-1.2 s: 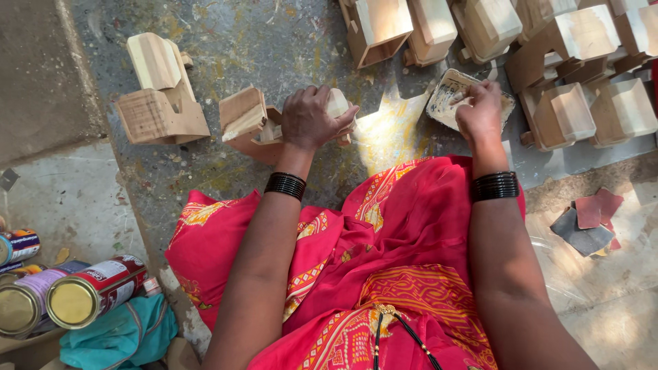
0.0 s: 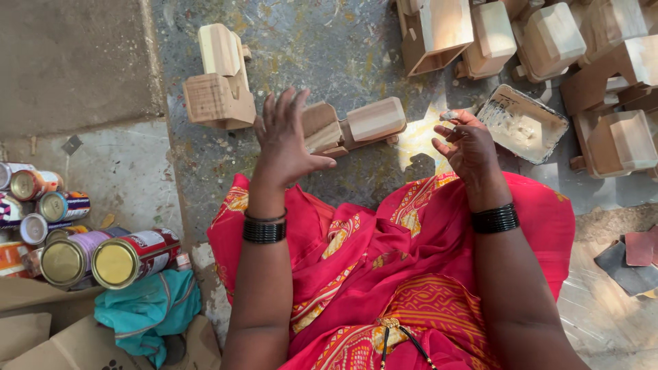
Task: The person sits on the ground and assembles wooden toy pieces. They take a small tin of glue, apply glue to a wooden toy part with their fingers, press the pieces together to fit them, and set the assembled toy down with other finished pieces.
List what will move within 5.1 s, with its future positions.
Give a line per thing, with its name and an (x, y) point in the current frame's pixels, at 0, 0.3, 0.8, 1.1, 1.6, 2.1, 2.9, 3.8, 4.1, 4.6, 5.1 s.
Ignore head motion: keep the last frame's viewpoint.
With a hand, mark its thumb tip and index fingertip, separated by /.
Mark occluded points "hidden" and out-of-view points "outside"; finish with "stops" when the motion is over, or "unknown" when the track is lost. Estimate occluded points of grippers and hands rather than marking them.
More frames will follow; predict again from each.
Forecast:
wooden toy truck: (347, 128) (350, 128) (344, 115) stops
left hand: (332, 168)/(302, 94) (342, 156)/(323, 94) (343, 157)/(316, 110) (249, 71)/(246, 58) (246, 72)/(251, 60) (242, 66)/(245, 53) (231, 62)/(233, 43) (226, 64)/(228, 43) (224, 63)/(226, 43) (221, 61)/(223, 40) (219, 59)/(219, 37)
right hand: (449, 135)/(448, 116) (450, 134)/(449, 115) (455, 129)/(457, 107) (403, 148)/(399, 131) (342, 156)/(351, 134) (350, 158)/(339, 126) (362, 159)/(355, 123) (343, 164)/(339, 119) (326, 167)/(310, 125) (336, 168)/(312, 133) (357, 156)/(335, 117)

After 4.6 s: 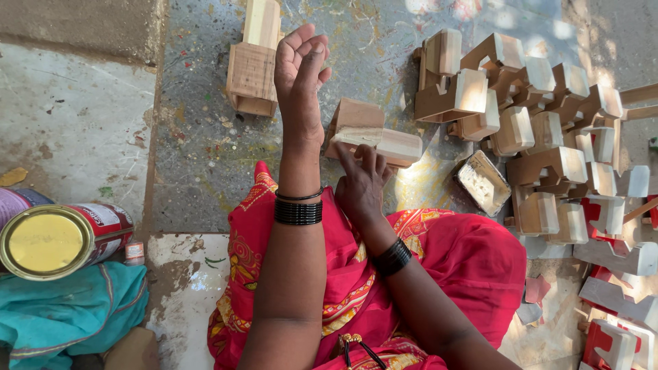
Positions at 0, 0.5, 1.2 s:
right hand: (349, 185)/(339, 146) (370, 179)/(364, 138) (357, 176)/(342, 143)

